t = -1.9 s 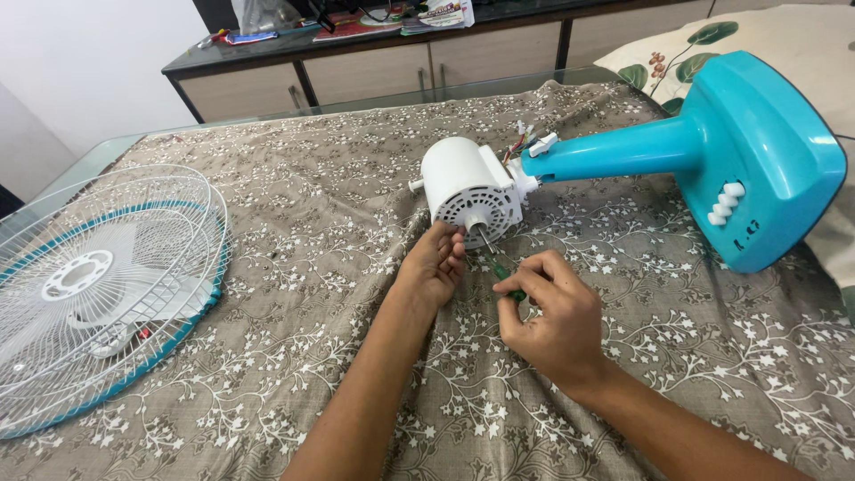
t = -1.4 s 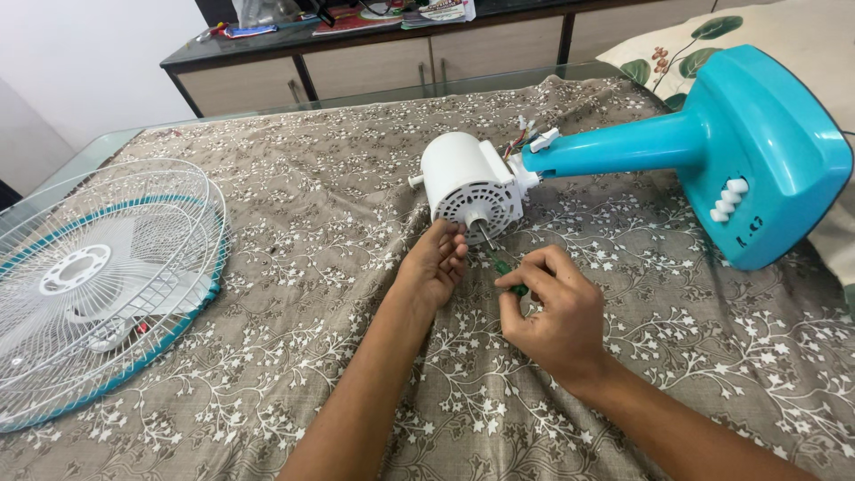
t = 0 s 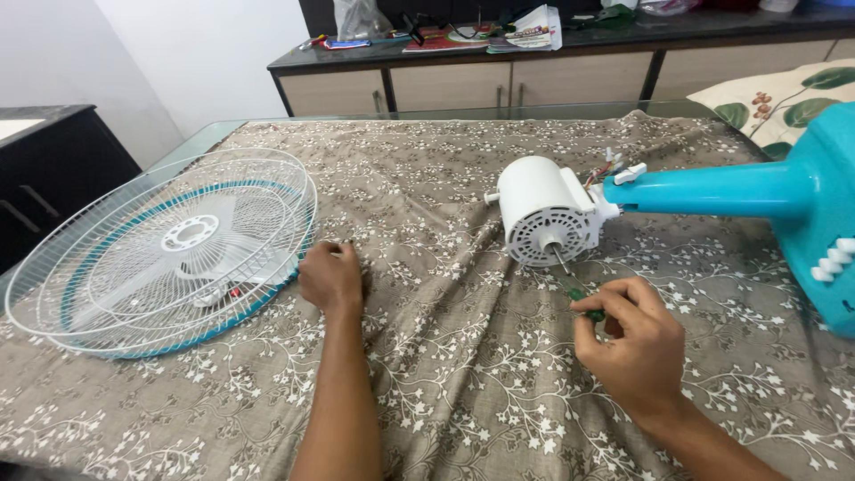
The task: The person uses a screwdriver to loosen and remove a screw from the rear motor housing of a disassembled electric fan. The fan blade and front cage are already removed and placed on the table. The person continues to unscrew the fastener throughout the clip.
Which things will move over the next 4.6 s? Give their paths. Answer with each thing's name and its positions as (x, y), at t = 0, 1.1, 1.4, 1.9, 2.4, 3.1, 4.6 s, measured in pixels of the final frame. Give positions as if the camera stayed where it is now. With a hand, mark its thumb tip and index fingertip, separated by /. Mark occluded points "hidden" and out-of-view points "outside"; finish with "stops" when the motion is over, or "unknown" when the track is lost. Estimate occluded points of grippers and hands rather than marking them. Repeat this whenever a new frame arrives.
green-handled screwdriver: (578, 297) (586, 298) (582, 293) (581, 300) (582, 278) (592, 291) (587, 286)
left hand: (344, 247)/(340, 247) (424, 219)/(424, 219) (521, 265)/(514, 224) (521, 259)/(518, 206) (524, 255)/(519, 211) (524, 252)/(519, 210) (521, 261)/(519, 219)
right hand: (585, 314)/(581, 303) (587, 312)/(595, 305) (581, 310)/(595, 312) (579, 312)/(580, 291) (606, 295)/(597, 284) (592, 300)/(593, 293) (582, 294)/(589, 278)

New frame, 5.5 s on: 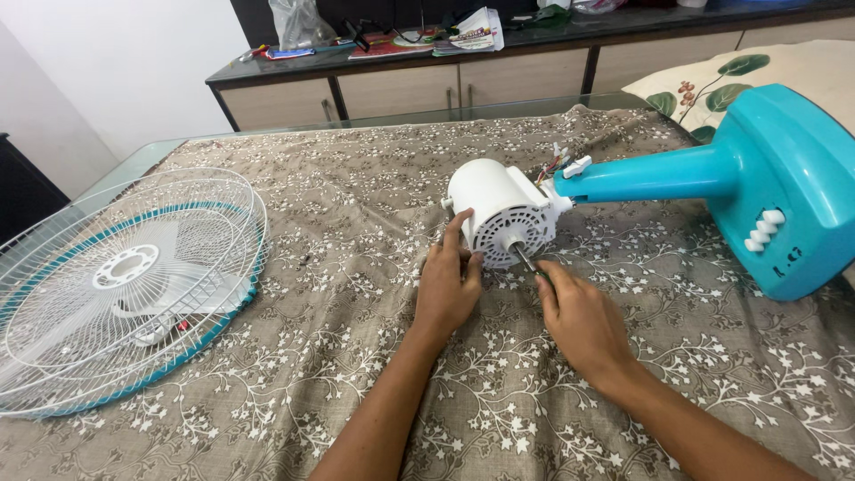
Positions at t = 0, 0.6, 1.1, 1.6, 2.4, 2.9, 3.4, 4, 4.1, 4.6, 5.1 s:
green-handled screwdriver: (537, 273) (570, 257) (590, 246) (584, 253) (531, 270) (529, 272) (530, 275) (533, 272) (531, 273) (534, 281) (537, 286)
left hand: (478, 260)/(466, 216) (484, 239)/(471, 201) (491, 228)/(470, 193) (535, 286)/(486, 191) (503, 270)/(497, 207) (501, 268)/(500, 212) (504, 274)/(501, 214) (504, 284)/(505, 216) (502, 282)/(496, 207) (506, 278)/(489, 206) (504, 284)/(498, 210)
right hand: (543, 285)/(544, 269) (573, 253)/(564, 228) (570, 245)/(572, 216) (567, 251)/(559, 228) (533, 289)/(525, 272) (528, 284)/(523, 269) (527, 286)/(523, 269) (531, 284)/(528, 272) (530, 288)/(528, 276) (532, 289)/(530, 278) (530, 293)/(528, 294)

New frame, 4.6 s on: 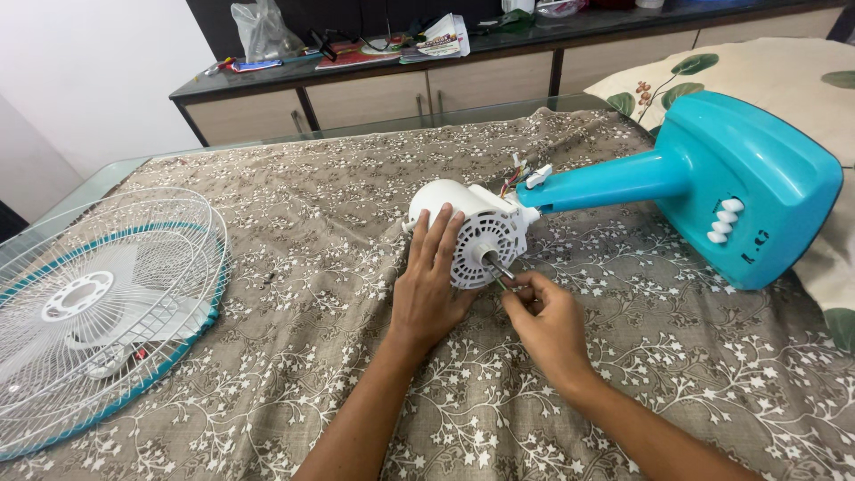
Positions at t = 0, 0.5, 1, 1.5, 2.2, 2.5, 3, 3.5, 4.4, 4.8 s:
green-handled screwdriver: (508, 287) (511, 292) (519, 298) (510, 287) (511, 294) (517, 303) (504, 285) (523, 314) (517, 296) (520, 294)
right hand: (505, 296)/(503, 285) (504, 300)/(502, 301) (510, 300)/(503, 290) (516, 298)/(513, 289) (502, 306)/(506, 291) (514, 304)/(508, 288) (519, 310)/(497, 283) (510, 306)/(503, 296) (511, 302)/(507, 301) (515, 303)/(506, 294)

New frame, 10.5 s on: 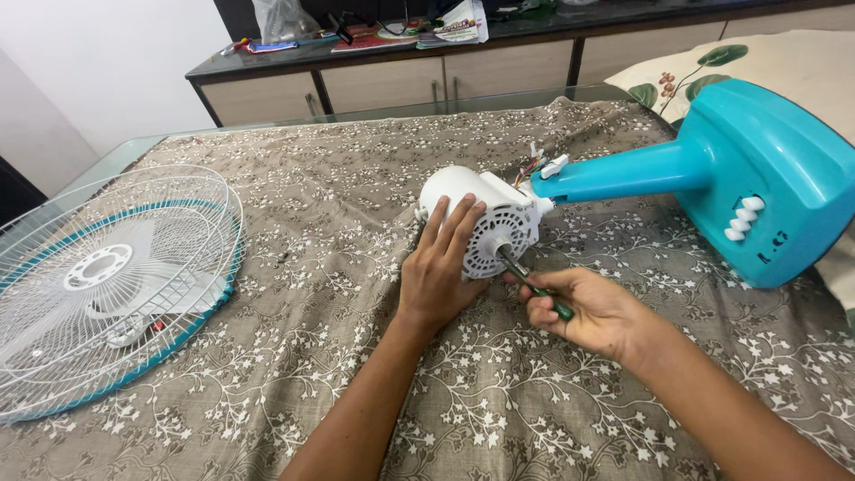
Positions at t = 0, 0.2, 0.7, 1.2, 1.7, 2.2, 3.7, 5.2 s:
green-handled screwdriver: (542, 294) (525, 280) (520, 274) (521, 276) (528, 281) (529, 280) (538, 292) (531, 267)
left hand: (487, 278)/(477, 205) (486, 277)/(479, 204) (488, 277)/(478, 205) (485, 280)/(478, 204) (486, 278)/(474, 205) (482, 277)/(476, 205) (483, 280)/(475, 205) (494, 267)/(449, 192)
right hand: (540, 281)/(522, 285) (533, 283)/(525, 278) (528, 296)/(516, 289) (523, 281)/(514, 288) (527, 293)/(516, 290) (522, 288)/(519, 273) (535, 280)/(531, 288) (522, 274)/(518, 261)

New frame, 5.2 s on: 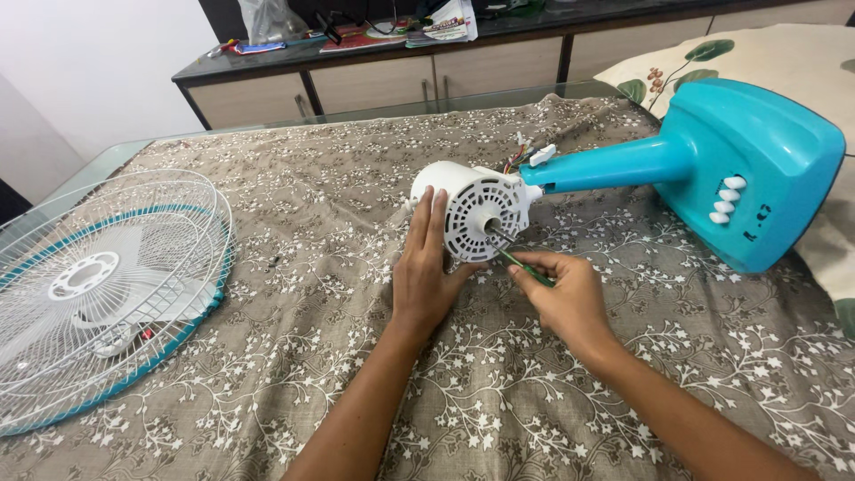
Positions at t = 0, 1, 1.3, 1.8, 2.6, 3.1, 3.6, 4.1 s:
left hand: (485, 266)/(438, 192) (474, 262)/(438, 195) (469, 257)/(442, 193) stops
right hand: (514, 273)/(509, 260) (521, 271)/(509, 256) (522, 271)/(514, 254) (534, 286)/(510, 248) (522, 272)/(512, 250) (517, 269)/(515, 242) (520, 271)/(515, 261) (528, 280)/(510, 258)

